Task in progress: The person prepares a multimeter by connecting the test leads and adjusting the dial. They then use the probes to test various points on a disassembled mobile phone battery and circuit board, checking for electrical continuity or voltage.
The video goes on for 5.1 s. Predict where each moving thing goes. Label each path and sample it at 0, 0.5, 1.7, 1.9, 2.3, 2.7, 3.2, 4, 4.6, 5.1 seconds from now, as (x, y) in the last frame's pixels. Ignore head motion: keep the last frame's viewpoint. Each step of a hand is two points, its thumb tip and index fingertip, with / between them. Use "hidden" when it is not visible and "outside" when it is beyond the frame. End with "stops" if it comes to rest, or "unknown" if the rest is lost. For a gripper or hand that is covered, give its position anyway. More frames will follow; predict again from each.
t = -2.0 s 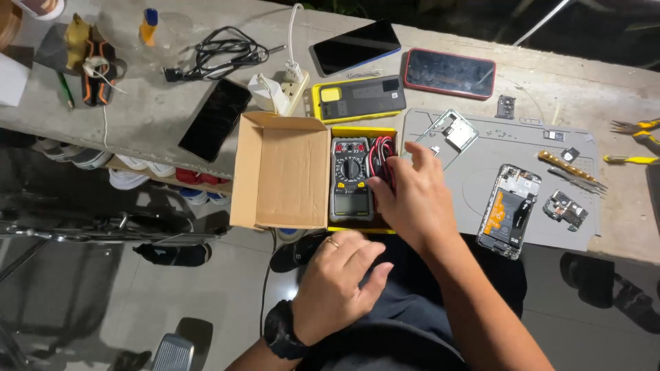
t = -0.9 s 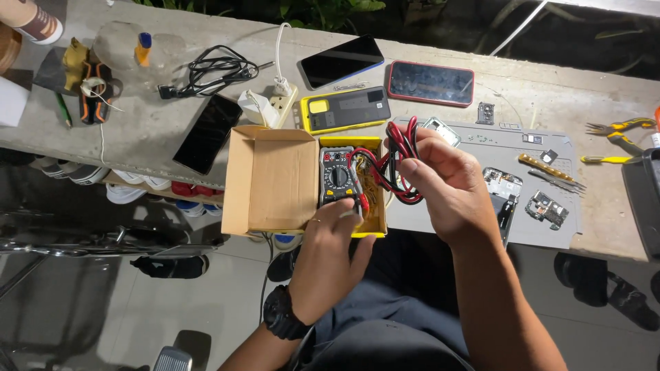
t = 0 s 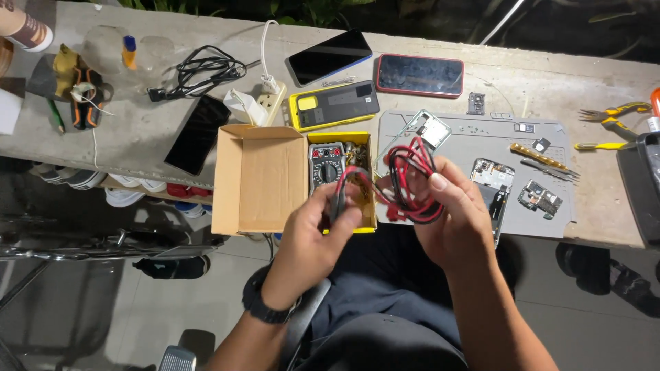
grey digital multimeter: (327, 174) (327, 174) (327, 174) (327, 174) (327, 174) (320, 178) (316, 174) (331, 170) (370, 177) (348, 170)
red test lead: (403, 185) (368, 246) (386, 245) (350, 254) (296, 230) (306, 233) (311, 233) (313, 230) (302, 231) (299, 216)
black test lead: (406, 188) (360, 253) (374, 234) (327, 229) (280, 232) (312, 241) (316, 238) (320, 233) (307, 229) hidden
left hand: (357, 212)/(355, 190) (275, 220)/(293, 237) (354, 251)/(375, 236) (336, 234)/(362, 229) (304, 233)/(321, 241) (308, 244)/(309, 232) (315, 241)/(309, 237) (318, 238)/(318, 229) (318, 235)/(308, 253) (330, 209)/(310, 176)
right hand: (431, 175)/(418, 187) (414, 276)/(404, 262) (386, 238)/(372, 254) (356, 257)/(343, 262) (361, 229)/(343, 224) (331, 224)/(321, 189) (328, 202)/(314, 182) (341, 203)/(347, 169) (390, 204)/(403, 170) (387, 176)/(384, 150)

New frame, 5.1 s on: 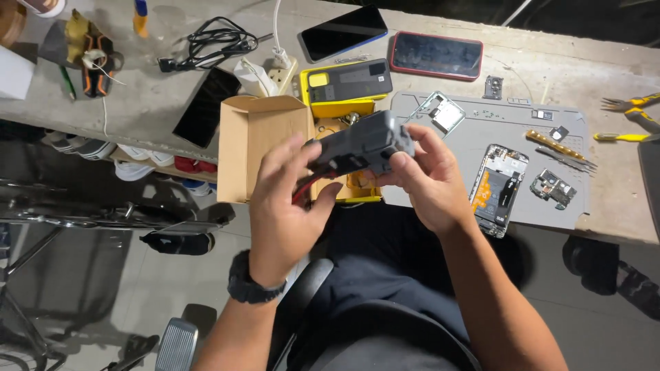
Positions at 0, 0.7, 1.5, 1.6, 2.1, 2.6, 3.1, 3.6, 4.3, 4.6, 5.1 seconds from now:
grey digital multimeter: (357, 145) (292, 154) (429, 234) (432, 234) (447, 218) (452, 213) (471, 203) (468, 182) (470, 175) (472, 172) (479, 167)
red test lead: (305, 189) (286, 189) (371, 202) (381, 203) (426, 210) (428, 205) (423, 197) (416, 200) (419, 197) (418, 198) (450, 220)
black test lead: hidden hidden hidden hidden hidden hidden (437, 186) (426, 188) (429, 184) (428, 184) (449, 208)
disassembled phone with exposed battery: (497, 190) (497, 190) (498, 189) (499, 190) (513, 186) (523, 183) stops
left hand: (336, 185)/(318, 147) (308, 189)/(306, 172) (415, 222)/(458, 233) (412, 222)/(460, 234) (439, 233)/(462, 227) (449, 232)/(451, 229) (461, 216)/(454, 196) (439, 214)/(438, 190) (438, 208)/(441, 184) (437, 206)/(439, 184) (441, 224)/(453, 212)
right hand: (397, 154)/(394, 129) (373, 159)/(360, 138) (496, 234)/(504, 233) (496, 233)/(506, 230) (522, 229)/(534, 229) (530, 247)/(539, 250) (473, 234)/(484, 211) (467, 215)/(486, 194) (463, 216)/(489, 192) (462, 217)/(489, 200) (451, 243)/(456, 225)

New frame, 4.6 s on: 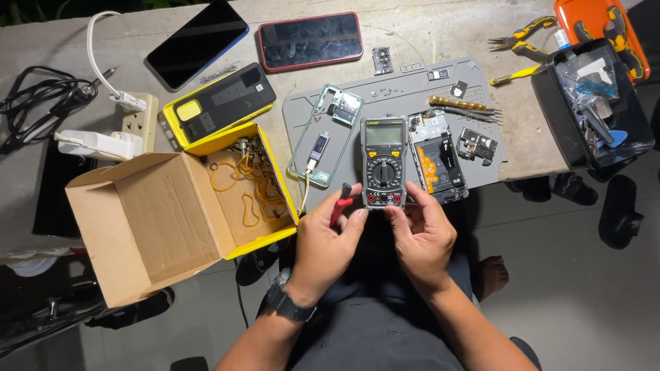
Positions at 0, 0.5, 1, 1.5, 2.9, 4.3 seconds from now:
red test lead: (339, 210) (374, 230) (411, 224) (408, 198) stops
black test lead: (345, 192) (370, 216) (368, 219) (375, 201) (394, 214) (384, 198)
left hand: (361, 212)/(357, 188) (367, 236)/(376, 218) (368, 230)/(369, 222) (395, 205)/(378, 182) (388, 230)/(391, 217) (377, 207)/(384, 174)
right hand: (391, 210)/(411, 184) (380, 257)/(382, 232) (428, 217)/(422, 205) (413, 196)/(414, 187) (401, 220)/(402, 206) (392, 198)/(391, 192)

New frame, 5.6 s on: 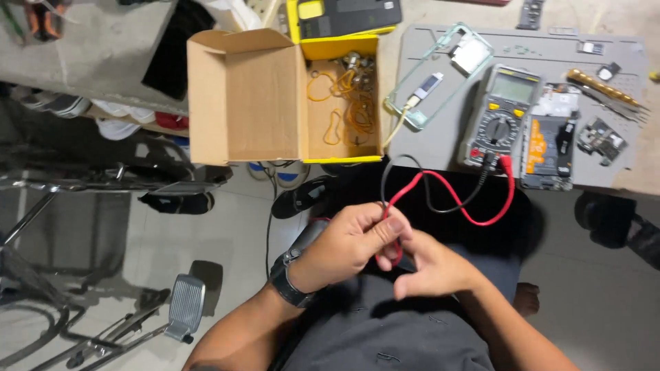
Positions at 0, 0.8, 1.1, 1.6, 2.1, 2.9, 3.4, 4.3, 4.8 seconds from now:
red test lead: (445, 189) (446, 280) (448, 211) (497, 225) (501, 200) (622, 180) (605, 145) (567, 143) (569, 142)
black test lead: (428, 191) (431, 257) (435, 203) (475, 220) (476, 204) (598, 227) (587, 189) (565, 141) (565, 142)
left hand: (402, 218)/(405, 238) (499, 258)/(502, 267) (400, 171)/(422, 179) (501, 256)/(520, 253) (522, 216)/(533, 176) (490, 136)/(497, 130) (506, 130)/(510, 109) (510, 130)/(492, 129) (502, 123)/(480, 132)
right hand: (395, 296)/(375, 241) (459, 267)/(459, 272) (490, 265)/(480, 262) (515, 235)/(511, 200) (533, 210)/(530, 192) (583, 180)/(593, 173) (585, 148)/(584, 144) (568, 148)/(550, 147) (568, 147)/(552, 145)

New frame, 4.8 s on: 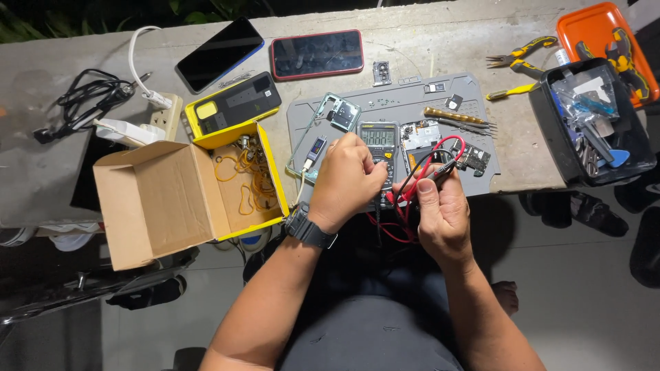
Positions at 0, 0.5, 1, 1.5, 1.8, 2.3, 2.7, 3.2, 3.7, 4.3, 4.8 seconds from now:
red test lead: (423, 175) (421, 176) (421, 176) (386, 224) (375, 234) (391, 235) (355, 256) (360, 264) (400, 250) (433, 296) (429, 295)
black test lead: (423, 175) (426, 172) (422, 174) (392, 226) (382, 234) (398, 236) (358, 230) (365, 249) (375, 250) (360, 241) (353, 245)
left hand: (383, 165)/(368, 177) (381, 165)/(368, 177) (381, 162)/(369, 172) (385, 218)/(393, 189) (383, 207)/(391, 196) (389, 217)/(395, 216) (390, 232)/(380, 220) (365, 246)/(385, 222) (384, 242)/(388, 225) (376, 232)/(364, 227) (369, 233)/(373, 224)
right hand: (424, 179)/(416, 178) (426, 175)/(417, 175) (423, 177)/(412, 177) (385, 214)/(377, 207) (387, 219)/(367, 214) (394, 216)/(389, 190) (375, 250)/(370, 217) (373, 251)/(377, 225) (385, 245)/(390, 223) (430, 249)/(457, 247) (427, 232)/(425, 225)

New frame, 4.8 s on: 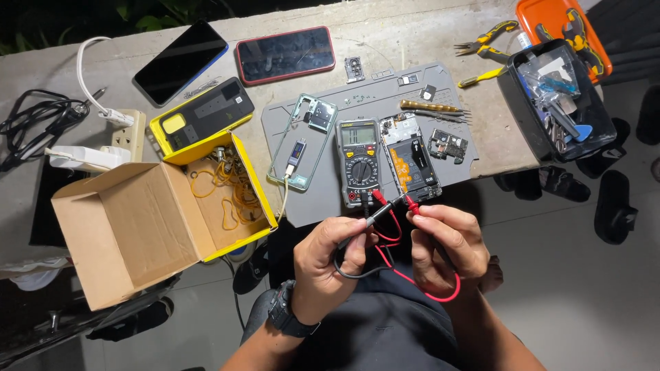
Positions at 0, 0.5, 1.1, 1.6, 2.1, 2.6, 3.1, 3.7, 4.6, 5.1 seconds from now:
red test lead: (429, 289) (428, 288) (427, 305) outside outside (476, 279) (465, 231) (447, 190) (429, 204) (527, 241)
black test lead: (349, 249) (349, 249) (367, 261) (405, 334) (429, 260) (479, 235) (488, 212) (435, 189) (444, 220) (436, 211)
left hand: (363, 235)/(367, 226) (365, 234)/(367, 225) (391, 246)/(386, 232) (391, 297)/(406, 269) (399, 248)/(413, 206) (482, 242)/(487, 230) (496, 247)/(498, 194) (419, 205)/(429, 191) (430, 223)/(444, 210) (406, 204)/(423, 189)
right hand: (419, 227)/(417, 220) (419, 229)/(419, 222) (416, 261)/(420, 246) (439, 323)/(442, 314) (496, 329)/(506, 313) (475, 250)/(468, 242) (470, 218)/(491, 211) (484, 200)/(495, 186) (431, 238)/(424, 224) (533, 182)/(537, 177)

